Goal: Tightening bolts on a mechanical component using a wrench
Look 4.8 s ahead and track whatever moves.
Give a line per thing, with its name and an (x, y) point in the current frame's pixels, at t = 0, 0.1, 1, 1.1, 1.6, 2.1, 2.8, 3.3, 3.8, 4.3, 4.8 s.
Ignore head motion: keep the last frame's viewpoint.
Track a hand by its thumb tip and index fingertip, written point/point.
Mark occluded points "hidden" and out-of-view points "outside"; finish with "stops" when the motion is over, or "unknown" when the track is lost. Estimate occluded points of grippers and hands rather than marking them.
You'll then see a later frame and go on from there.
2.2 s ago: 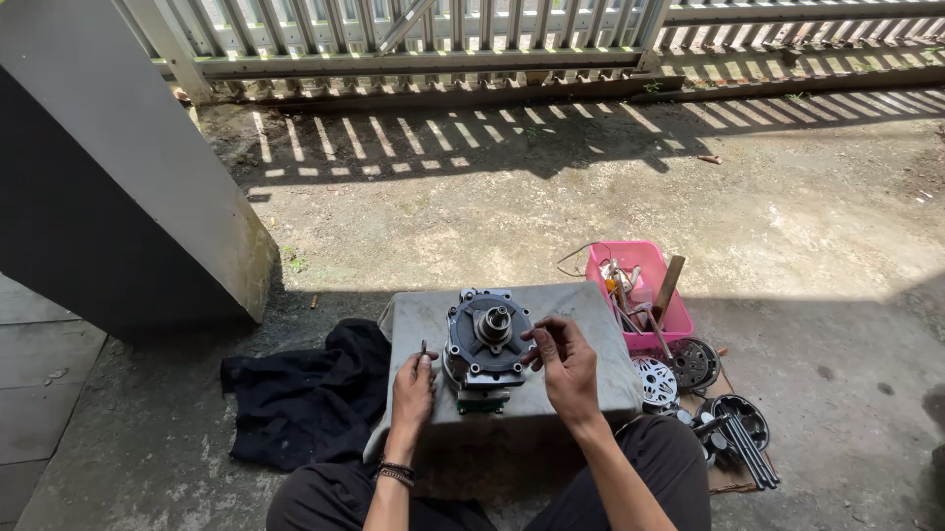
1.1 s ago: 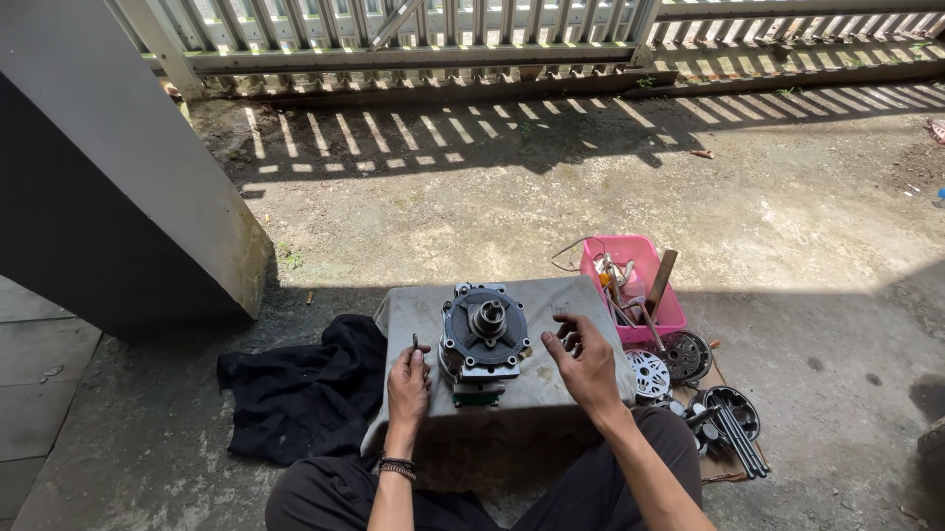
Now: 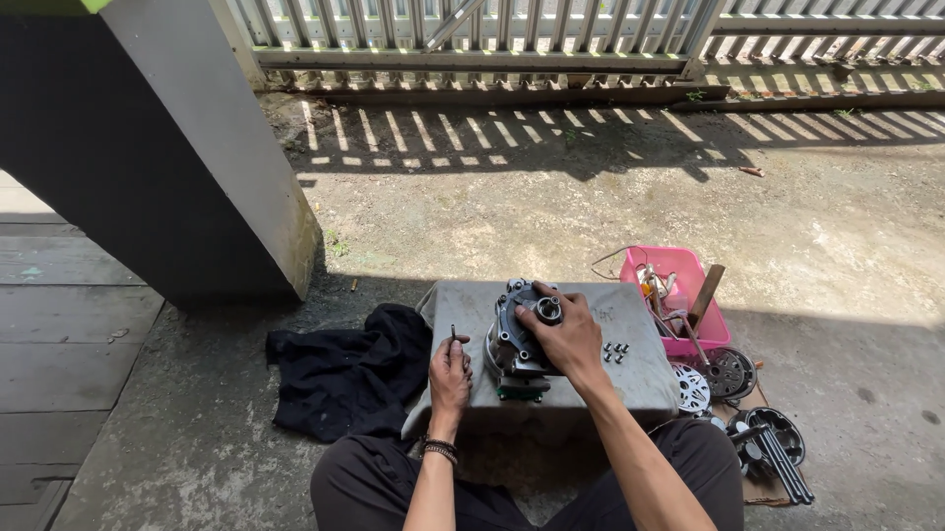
open-ended wrench: (452, 338) (452, 338) (451, 337) (450, 337) (446, 337) (446, 342) (478, 333) (481, 329) (484, 342) stops
left hand: (454, 342)/(467, 342) (454, 341)/(468, 342) (453, 341)/(468, 342) (452, 343)/(467, 342) (451, 343)/(465, 341) (451, 347)/(465, 345) (477, 343)/(474, 331) (478, 332)/(463, 333) (481, 350)/(469, 352) (482, 348)/(475, 345) (489, 353)/(476, 359)
right hand: (516, 313)/(535, 290) (518, 317)/(534, 290) (521, 343)/(499, 311) (523, 337)/(499, 305) (523, 337)/(530, 261) (528, 368)/(534, 282) (529, 362)/(534, 282) (525, 362)/(527, 297) (525, 361)/(530, 283) stops

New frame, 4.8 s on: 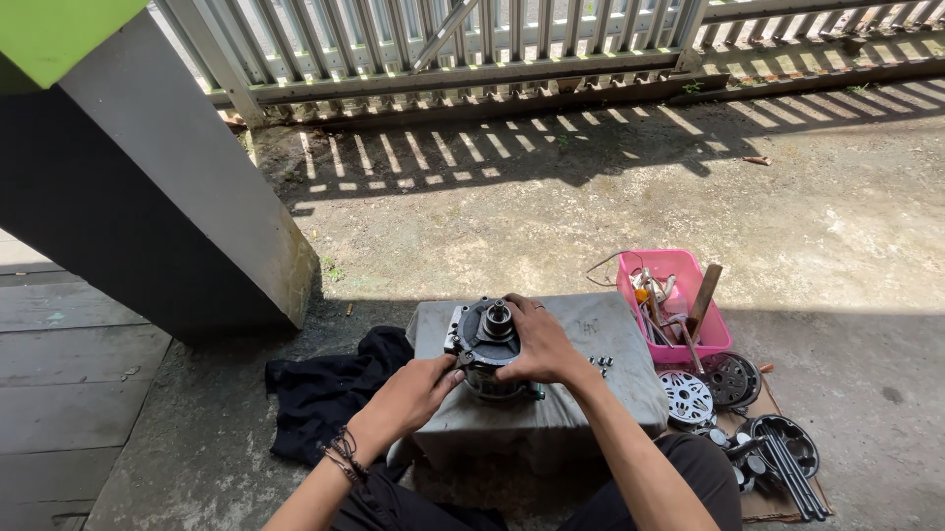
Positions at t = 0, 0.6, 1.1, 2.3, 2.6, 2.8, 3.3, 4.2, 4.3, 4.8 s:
left hand: (457, 375)/(447, 381) (457, 365)/(450, 367) (465, 376)/(449, 378) (451, 375)/(447, 377) (460, 372)/(454, 380) (463, 373)/(453, 383) (463, 379)/(440, 388) (456, 371)/(442, 393) (458, 372)/(443, 394) (459, 374)/(445, 403)
right hand: (500, 378)/(501, 302) (496, 379)/(501, 301) (498, 383)/(498, 306) (491, 386)/(497, 303) (492, 383)/(494, 316) (492, 383)/(494, 317) (492, 385)/(495, 309) (488, 385)/(490, 312) (487, 388)/(492, 309) (490, 391)/(488, 316)

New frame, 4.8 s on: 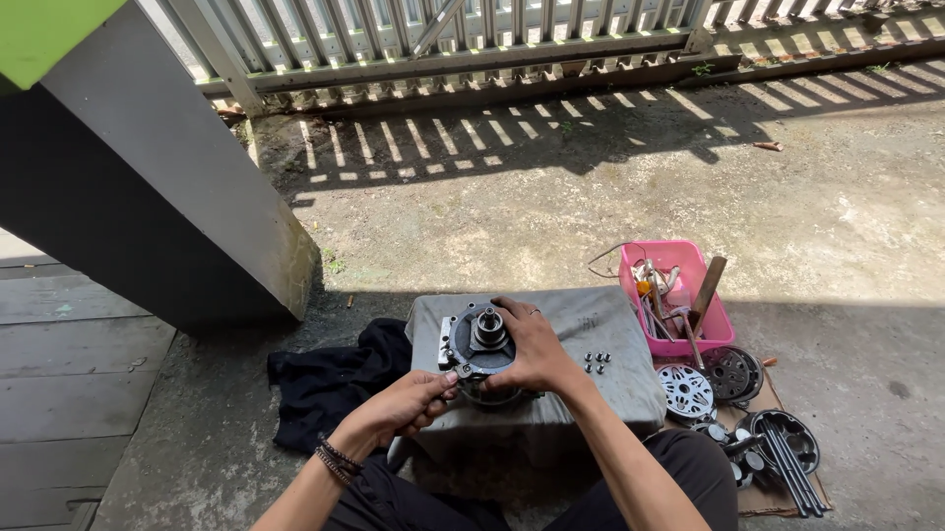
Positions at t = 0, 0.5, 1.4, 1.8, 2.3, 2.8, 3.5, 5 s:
open-ended wrench: (456, 376) (444, 385) (451, 378) (453, 378) (455, 386) (454, 387) (466, 424) (493, 399)
left hand: (453, 372)/(438, 402) (439, 401)/(425, 400) (450, 384)/(430, 396) (455, 381)/(431, 403) (456, 388)/(437, 411) (449, 399)/(450, 412) (470, 439)/(482, 428) (496, 390)/(460, 319)
right hand: (485, 389)/(483, 312) (483, 386)/(491, 305) (486, 393)/(532, 310) (474, 388)/(533, 323) (473, 391)/(526, 328) (489, 392)/(533, 325) (476, 463)/(474, 428) (491, 415)/(478, 411)

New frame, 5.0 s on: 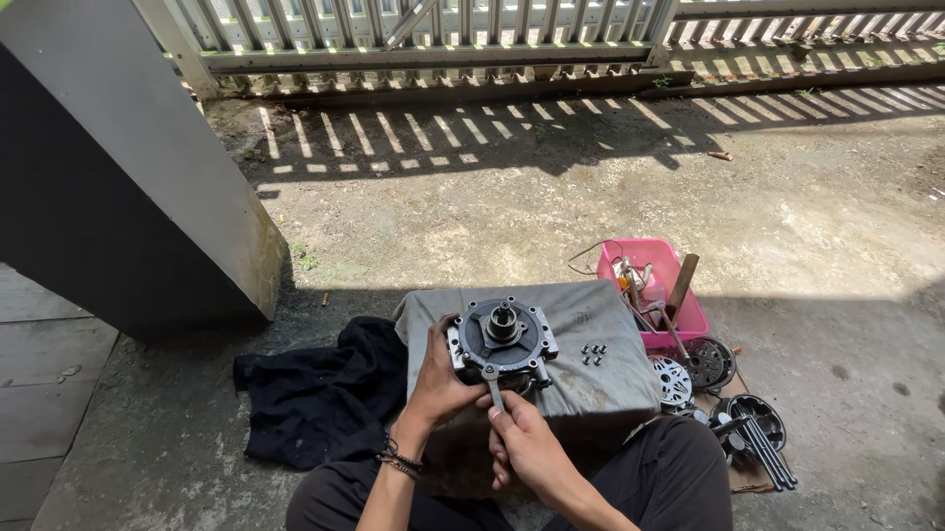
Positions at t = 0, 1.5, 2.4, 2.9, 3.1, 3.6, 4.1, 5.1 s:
metal compressor housing with shaft: (501, 342) (487, 349) (504, 344) (483, 338) (489, 340) (507, 339) (521, 338) (517, 346)
open-ended wrench: (495, 394) (513, 295) (535, 291) (540, 303) (544, 308) (545, 327) (568, 371) (551, 352)
left hand: (493, 386)/(456, 315) (492, 402)/(455, 334) (495, 402)/(460, 343) (460, 384)/(431, 320) (476, 377)/(439, 315) (504, 355)/(468, 313) (513, 306)/(490, 297) (514, 307)/(498, 316)
right hand: (493, 410)/(478, 407) (474, 327)/(521, 313) (518, 312)/(532, 306) (514, 312)/(517, 327) (525, 314)/(523, 331) (539, 321)/(547, 352) (576, 381)/(575, 374) (571, 366)/(579, 379)

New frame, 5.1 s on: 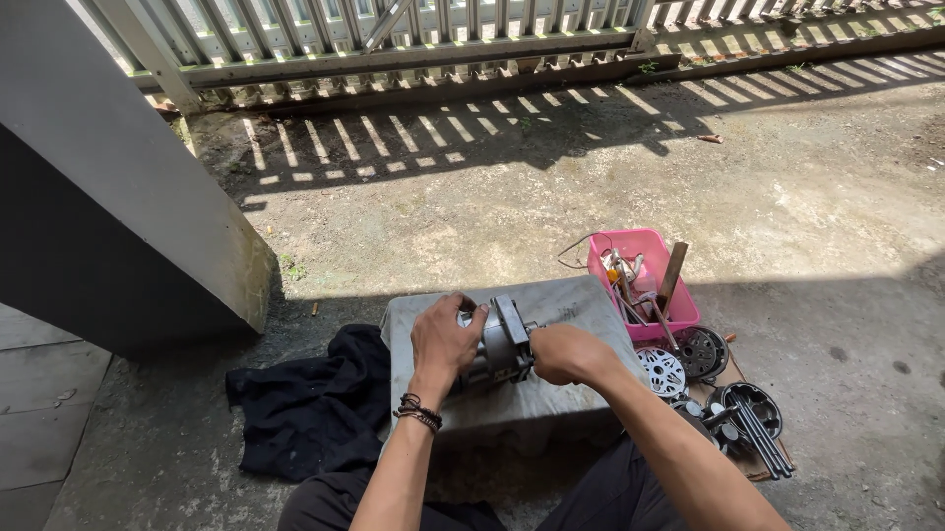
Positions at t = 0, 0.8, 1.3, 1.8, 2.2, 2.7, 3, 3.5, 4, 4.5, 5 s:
open-ended wrench: (529, 350) (529, 355) (532, 357) (532, 367) (551, 391) (547, 354) (530, 341) (523, 342) (538, 372) (557, 387) (543, 355)
left hand: (485, 307)/(471, 316) (521, 355)/(499, 288) (526, 345)/(486, 295) (525, 354)/(476, 308) (521, 349)/(477, 306) (519, 304)/(486, 303) (508, 306)/(484, 305) (506, 306)/(485, 302) (504, 301)/(478, 307) (504, 303)/(478, 307) (506, 307)/(485, 301)
right hand: (549, 363)/(558, 375) (541, 377)/(552, 380) (543, 380)/(553, 390) (533, 388)/(543, 371) (548, 404)/(545, 402) (563, 359)/(568, 369) (549, 346)/(563, 355) (543, 341)/(550, 345) (540, 391)/(553, 380) (562, 410)/(562, 409) (561, 359)/(577, 370)

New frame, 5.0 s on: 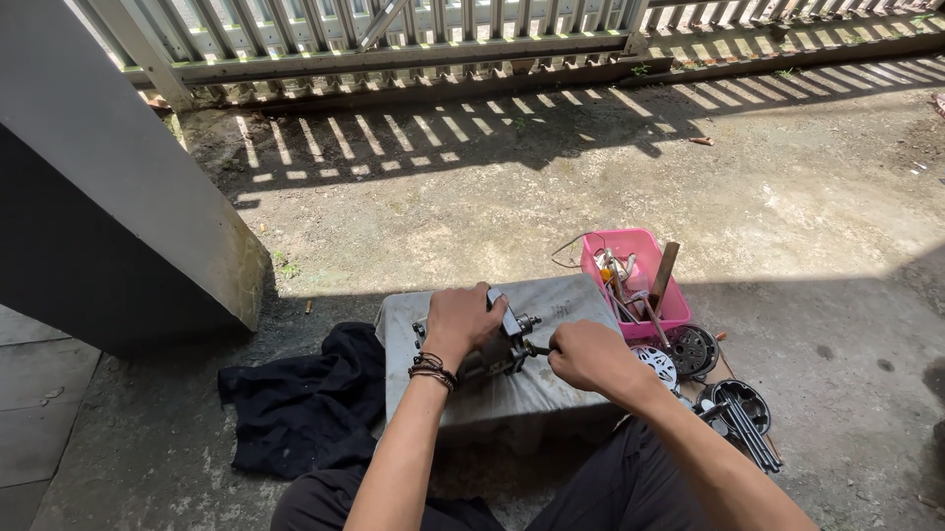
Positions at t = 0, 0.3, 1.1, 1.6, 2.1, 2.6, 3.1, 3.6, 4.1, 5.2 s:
open-ended wrench: (539, 350) (526, 338) (532, 371) (545, 378) (554, 347) (533, 334) (525, 327) (534, 373) (560, 360) (541, 370)
right hand: (557, 353)/(572, 365) (539, 334)/(557, 341) (532, 407)/(547, 386) (554, 408)/(565, 400) (572, 358)/(583, 372) (539, 334)/(556, 352) (524, 325)/(541, 342) (540, 401)/(554, 383) (571, 388)/(579, 372) (557, 393)/(572, 397)

